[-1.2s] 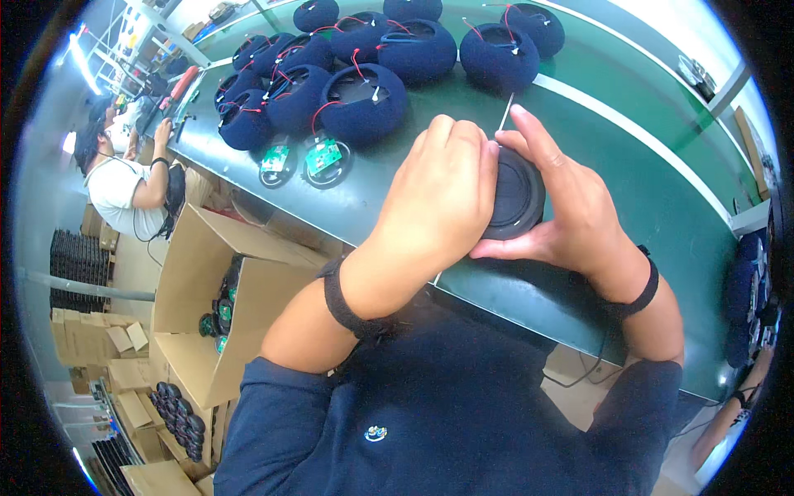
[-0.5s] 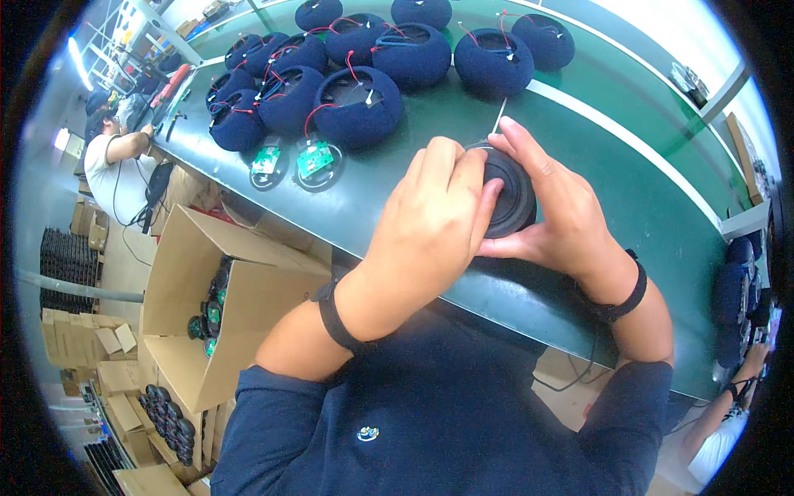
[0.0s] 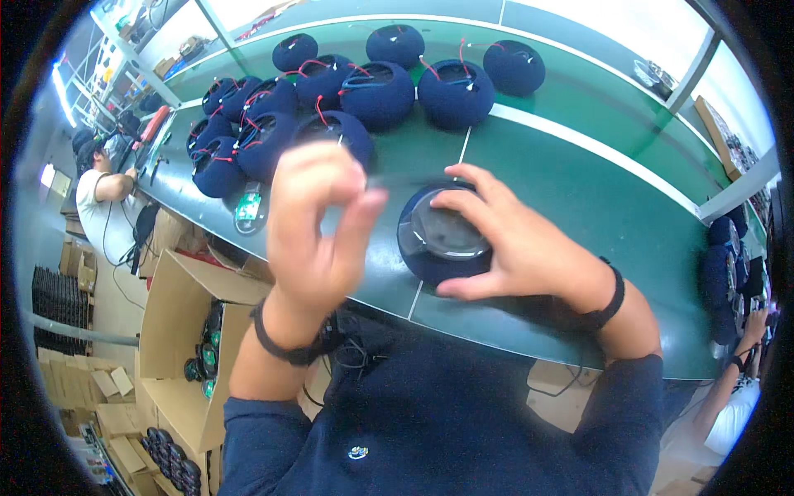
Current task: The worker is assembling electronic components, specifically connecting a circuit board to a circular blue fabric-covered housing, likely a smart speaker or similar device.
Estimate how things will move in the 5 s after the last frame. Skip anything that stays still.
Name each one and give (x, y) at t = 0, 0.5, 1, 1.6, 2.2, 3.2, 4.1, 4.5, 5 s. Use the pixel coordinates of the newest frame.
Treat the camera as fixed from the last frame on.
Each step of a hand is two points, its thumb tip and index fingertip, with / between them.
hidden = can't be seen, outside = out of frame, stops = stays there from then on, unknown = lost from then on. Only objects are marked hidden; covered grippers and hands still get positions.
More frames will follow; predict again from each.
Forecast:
blue speaker with black cap: (447, 233) (627, 175) (673, 157) (694, 169) stops
small gray disc: (395, 184) (600, 91) (598, 104) (623, 156) stops
blue fabric housing with wires: (514, 67) (514, 67) (514, 67) (547, 56) (525, 92) (526, 109) stops
blue fabric housing with wires: (395, 46) (395, 46) (395, 46) (436, 44) (452, 34) (596, 143) stops
blue fabric housing with wires: (295, 52) (295, 52) (295, 52) (295, 52) (295, 52) (344, 47) outside (471, 268) (460, 258)
left hand: (369, 191)/(354, 184) (573, 104)/(564, 100) (587, 135)/(580, 129) (407, 48)/(413, 43) (434, 52)/(436, 29) (334, 52)/(328, 41) (360, 28)/(350, 5) (408, 291)/(434, 263) (302, 215)/(279, 200)
right hand: (451, 287)/(443, 204) (617, 183)/(636, 149) (673, 150)/(687, 142) (536, 103)/(546, 68) (523, 146)/(538, 101) (594, 170)/(618, 144) (594, 190)/(605, 143) (493, 330)/(508, 200) (496, 269)/(498, 246)

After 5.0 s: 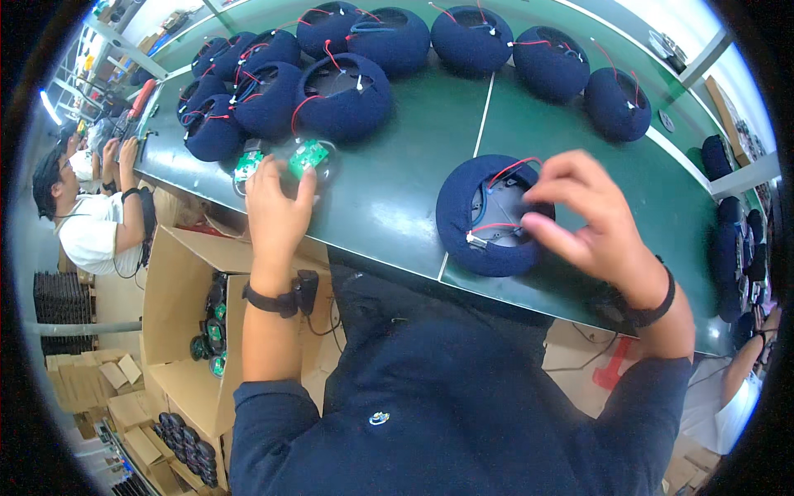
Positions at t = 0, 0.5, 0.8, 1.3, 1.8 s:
blue fabric housing with wires: (494, 215) (497, 221) (480, 190) (484, 185) (496, 166)
green circuit board on round black base: (310, 161) (354, 223) (439, 240) (408, 201) (452, 196)
left hand: (307, 172)/(279, 159) (346, 238)/(325, 189) (444, 270)/(397, 199) (423, 218)/(353, 154) (450, 229)/(391, 150)
right hand: (533, 227)/(536, 204) (533, 234)/(529, 218) (508, 211)/(498, 193) (502, 206)/(492, 200) (494, 233)/(500, 216)

